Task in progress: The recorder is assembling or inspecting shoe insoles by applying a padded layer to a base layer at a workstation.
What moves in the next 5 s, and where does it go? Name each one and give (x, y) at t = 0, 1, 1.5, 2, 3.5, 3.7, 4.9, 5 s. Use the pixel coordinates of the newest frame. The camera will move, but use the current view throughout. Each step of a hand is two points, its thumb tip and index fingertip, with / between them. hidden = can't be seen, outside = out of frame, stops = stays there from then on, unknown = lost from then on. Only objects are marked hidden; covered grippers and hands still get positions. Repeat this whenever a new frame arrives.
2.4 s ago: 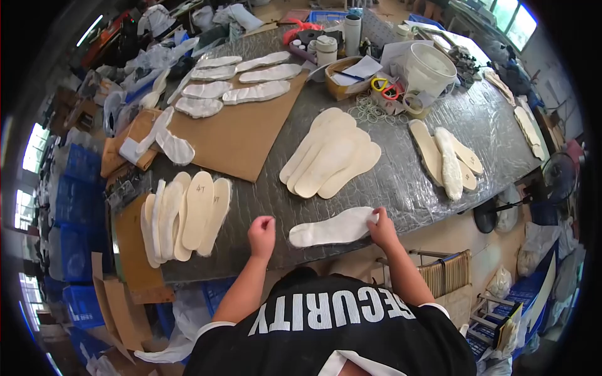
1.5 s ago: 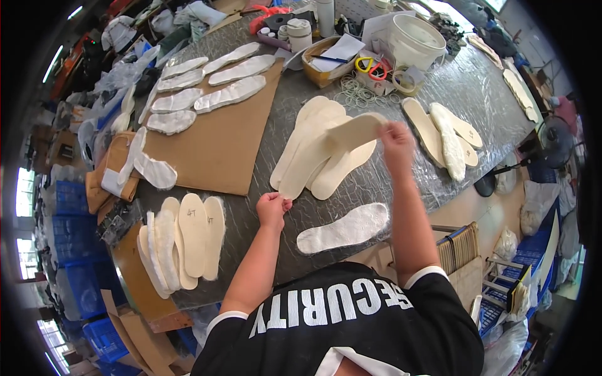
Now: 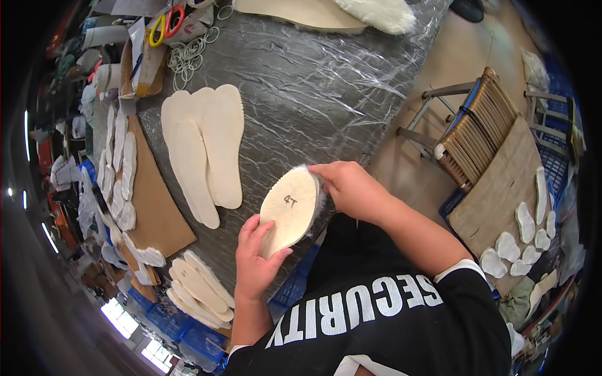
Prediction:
white fleece insole pad: (317, 196) (319, 198) (320, 193) (324, 177) (300, 217) (304, 220) (308, 209) (302, 211)
beige insole base marked 47: (288, 211) (289, 209) (290, 208) (298, 205) (317, 206) stops
right hand: (326, 180)/(309, 168) (321, 180)/(307, 169) (323, 177)/(310, 164) (324, 176)/(319, 158) (295, 235)/(280, 226) (295, 235)/(284, 229) (290, 230)/(286, 221) (287, 230)/(284, 224)

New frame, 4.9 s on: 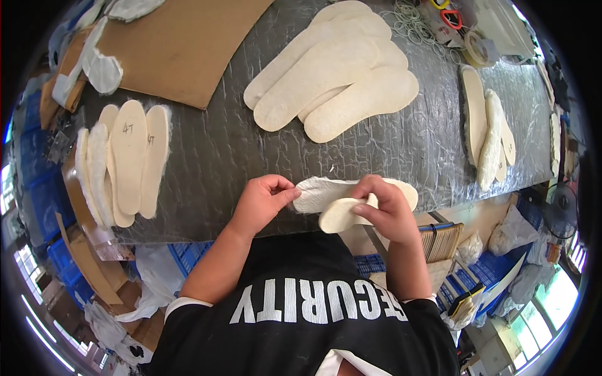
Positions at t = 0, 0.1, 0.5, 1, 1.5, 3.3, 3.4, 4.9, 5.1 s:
white fleece insole pad: (325, 193) (317, 190) (316, 185) (317, 184) (315, 186) (329, 221) (328, 221) (300, 222) (293, 218)
beige insole base marked 47: (367, 205) (360, 204) (354, 203) (356, 204) (356, 203) (314, 197) (313, 197) (291, 194) (286, 191)
left hand: (295, 193)/(293, 193) (296, 194)/(295, 193) (302, 195)/(303, 194) (304, 197)/(306, 196) (295, 194)/(307, 196) (291, 215)/(291, 201) (294, 216)/(295, 202) (278, 211)/(283, 211) (273, 205)/(277, 205)
right hand: (351, 210)/(356, 202) (338, 205)/(343, 199) (331, 201)/(333, 194) (332, 197)/(334, 191) (333, 196)/(336, 189) (357, 225)/(329, 214) (357, 225)/(329, 214) (307, 205)/(293, 201) (302, 242)/(292, 202)

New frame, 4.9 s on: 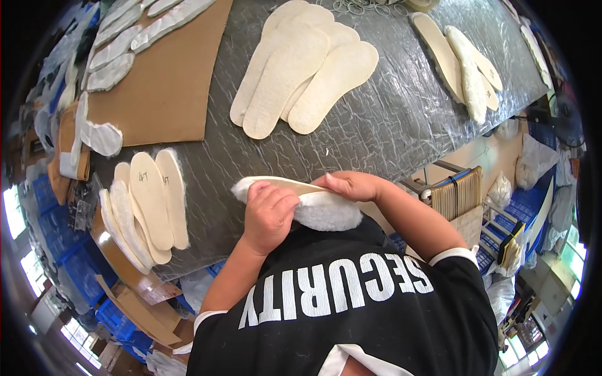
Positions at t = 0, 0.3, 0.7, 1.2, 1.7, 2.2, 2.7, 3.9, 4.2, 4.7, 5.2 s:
white fleece insole pad: (315, 209) (308, 207) (308, 206) (313, 209) (312, 209) (303, 209) (307, 213) (304, 204) (308, 212) (319, 215) (299, 212)
beige insole base marked 47: (299, 186) (294, 185) (296, 186) (301, 194) (304, 195) (292, 195) (301, 201) (299, 187) (298, 187) (297, 190) (291, 193)
left hand: (293, 205)/(296, 203) (287, 201)/(289, 199) (291, 198)/(292, 188) (290, 201)/(292, 188) (301, 206)/(301, 192) (281, 210)/(281, 201) (285, 203)/(284, 200) (281, 195)/(285, 189) (284, 198)/(291, 192) (293, 224)/(294, 222) (274, 205)/(271, 190)
right hand: (316, 192)/(305, 193) (322, 226)/(304, 194) (326, 210)/(308, 194) (342, 211)/(315, 200) (317, 211)/(307, 194) (322, 210)/(312, 200) (328, 211)/(312, 202) (308, 202)/(309, 197) (304, 201)/(305, 197) (296, 182)/(299, 182) (290, 193)/(291, 195)

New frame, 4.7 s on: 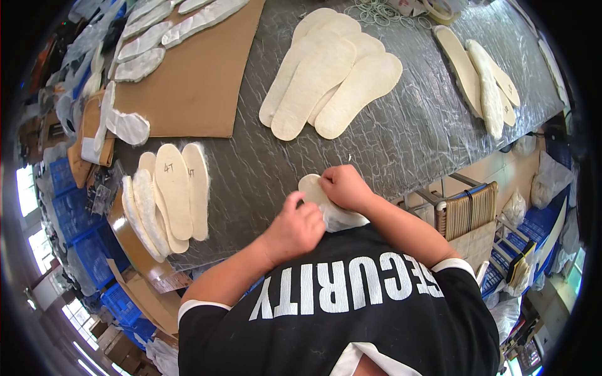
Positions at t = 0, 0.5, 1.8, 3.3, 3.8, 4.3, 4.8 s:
white fleece insole pad: (337, 218) (318, 214) (323, 221) (308, 200) (284, 187) (280, 183) (307, 185)
beige insole base marked 47: (318, 193) (312, 195) (319, 214) (330, 201) (304, 205) (309, 198) (313, 200)
left hand: (311, 225)/(312, 223) (294, 205)/(293, 191) (303, 219)/(288, 202) (304, 223)/(295, 217) (271, 205)/(270, 200) (279, 197)/(257, 179) (296, 211)/(278, 178)
right hand: (317, 185)/(320, 185) (311, 195)/(311, 197) (340, 224)/(319, 209) (323, 220)/(317, 185) (311, 211)/(312, 192) (329, 210)/(320, 170) (328, 220)/(331, 176)

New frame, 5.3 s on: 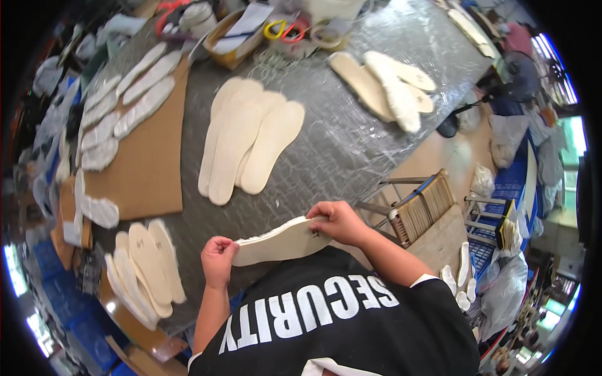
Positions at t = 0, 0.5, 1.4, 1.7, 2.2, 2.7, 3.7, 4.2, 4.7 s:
white fleece insole pad: (277, 230) (399, 59) (408, 72) stops
beige insole base marked 47: (280, 244) (400, 65) hidden hidden hidden hidden hidden hidden hidden
beige insole base marked 47: (233, 150) (233, 150) (288, 204) (271, 227) (262, 234) (256, 235) (264, 276) (227, 299) (142, 296)
white fleece insole pad: (146, 106) (146, 106) (146, 106) (146, 106) (154, 119) (217, 216) (250, 205) (265, 197) (312, 144)
left hand: (236, 244)/(230, 238) (233, 209)/(231, 204) (229, 171)/(222, 159) (187, 138)/(183, 136) (160, 130)/(161, 129) (225, 235)/(222, 226) (270, 281)/(269, 269) (254, 268)/(251, 258) (134, 210)/(128, 208)
right hand: (316, 224)/(314, 213) (419, 91)/(422, 79) (343, 188)/(347, 182) (315, 204)/(314, 198) (299, 208)/(296, 201) (254, 191)/(260, 180) (297, 193)/(295, 180) (311, 182)/(308, 168) (350, 117)/(350, 103)

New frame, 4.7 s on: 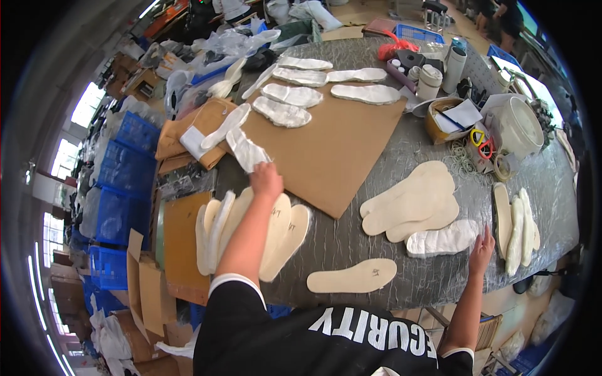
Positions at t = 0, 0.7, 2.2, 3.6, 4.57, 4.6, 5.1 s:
beige insole base marked 47: (354, 277) (354, 277) (388, 323) (461, 291) (441, 288) (463, 288) (479, 246)
white fleece insole pad: (247, 151) (357, 232) (392, 274) (382, 251) (382, 251) (382, 251) (401, 266)
left hand: (277, 180)/(272, 174) (375, 270)/(384, 261) (312, 314)/(320, 303) (370, 286)/(400, 264) (370, 286)/(400, 263) (371, 286)/(400, 264) (370, 285)/(393, 263)
right hand: (478, 237)/(483, 226) (387, 258)/(382, 249) (423, 292)/(424, 288) (413, 304)/(417, 291) (411, 303)/(422, 289) (409, 303)/(424, 288) (393, 311)/(416, 281)

